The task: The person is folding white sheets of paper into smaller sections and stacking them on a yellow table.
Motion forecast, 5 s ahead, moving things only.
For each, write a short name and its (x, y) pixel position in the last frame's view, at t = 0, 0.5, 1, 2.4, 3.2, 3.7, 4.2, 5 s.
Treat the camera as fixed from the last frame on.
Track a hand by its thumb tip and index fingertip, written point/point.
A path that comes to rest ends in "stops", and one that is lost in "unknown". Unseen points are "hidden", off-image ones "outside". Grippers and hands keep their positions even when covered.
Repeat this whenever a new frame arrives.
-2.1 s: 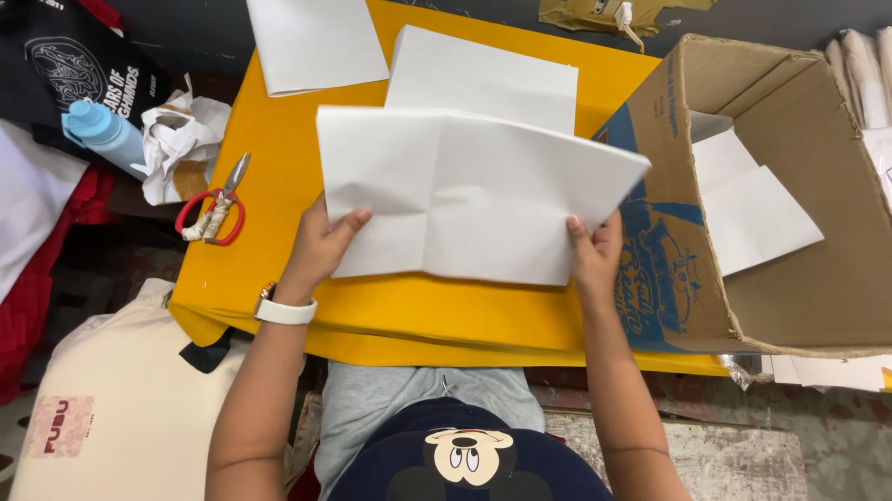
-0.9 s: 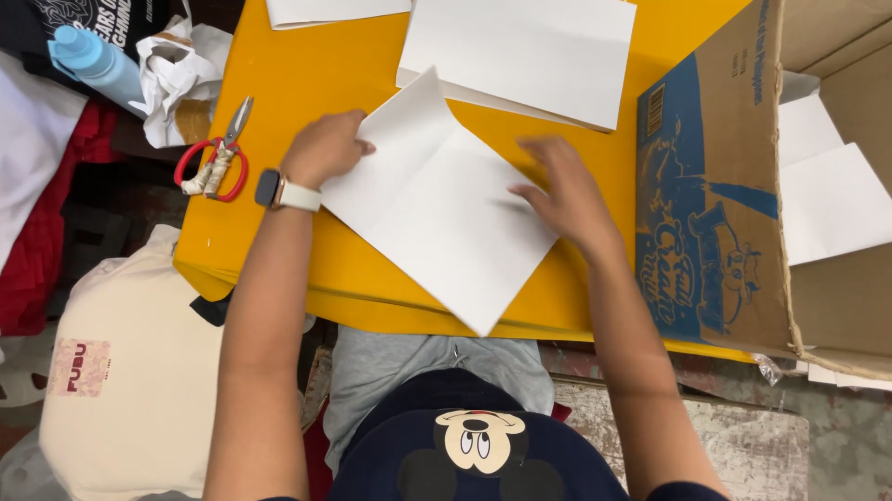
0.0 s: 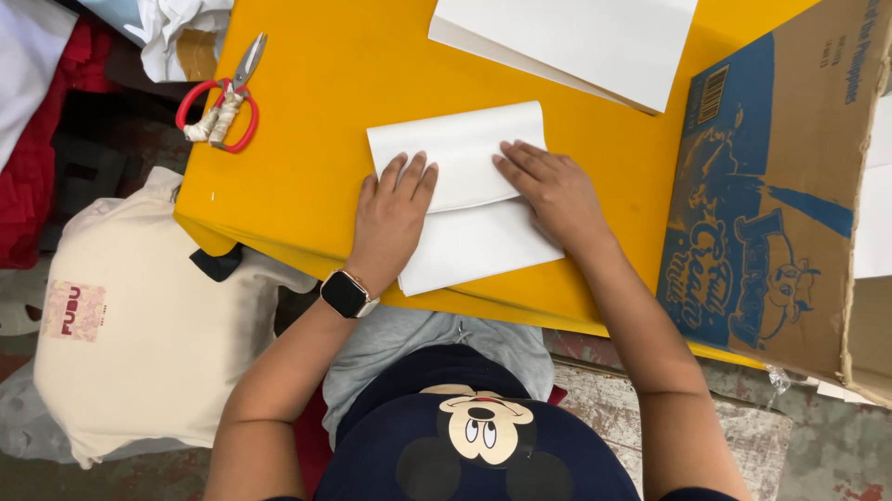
creased bundle of white paper sheets: (467, 195) (465, 199) (461, 201) (459, 200) (457, 202) (448, 200) (445, 205) (443, 210)
left hand: (417, 193)/(434, 168) (420, 223)/(433, 185) (430, 200)/(432, 186) (450, 172)/(445, 129) (450, 179)/(444, 133) (423, 197)/(391, 136) (416, 202)/(389, 140) (400, 88)/(398, 102)
right hand: (520, 178)/(495, 161) (518, 202)/(492, 176) (500, 190)/(494, 182) (479, 164)/(491, 123) (502, 70)/(490, 116) (497, 45)/(480, 88) (522, 52)/(504, 100) (455, 70)/(453, 117)

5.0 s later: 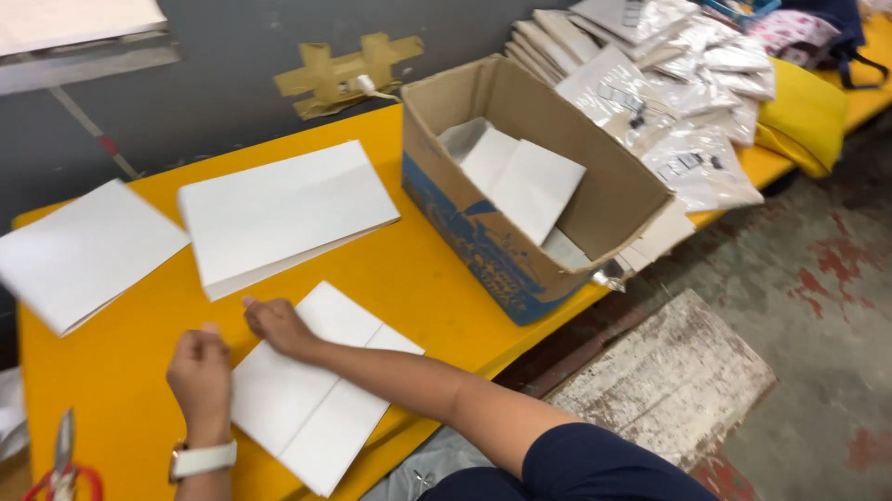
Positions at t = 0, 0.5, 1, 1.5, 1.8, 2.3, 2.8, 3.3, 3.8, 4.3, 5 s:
creased bundle of white paper sheets: (318, 387) (319, 374) (333, 374) (330, 367) (322, 345) (321, 301) (336, 359) (339, 362) (330, 368) (323, 365) (289, 361)
left hand: (215, 341)/(222, 349) (221, 331)/(234, 358) (278, 354)/(267, 370) (289, 343)/(270, 333) (279, 345)/(256, 328) (292, 363)/(264, 343) (291, 366)/(260, 350) (292, 374)/(283, 345) (312, 435)/(272, 391) (246, 441)/(238, 407) (200, 440)/(194, 417)
right hand: (243, 299)/(267, 325) (247, 294)/(270, 323) (293, 274)/(298, 288) (410, 349)/(414, 323) (402, 324)/(416, 275) (375, 295)/(372, 267) (393, 329)/(401, 321) (219, 299)/(244, 329) (229, 262)/(245, 285) (385, 292)/(386, 294) (274, 310)/(272, 285)

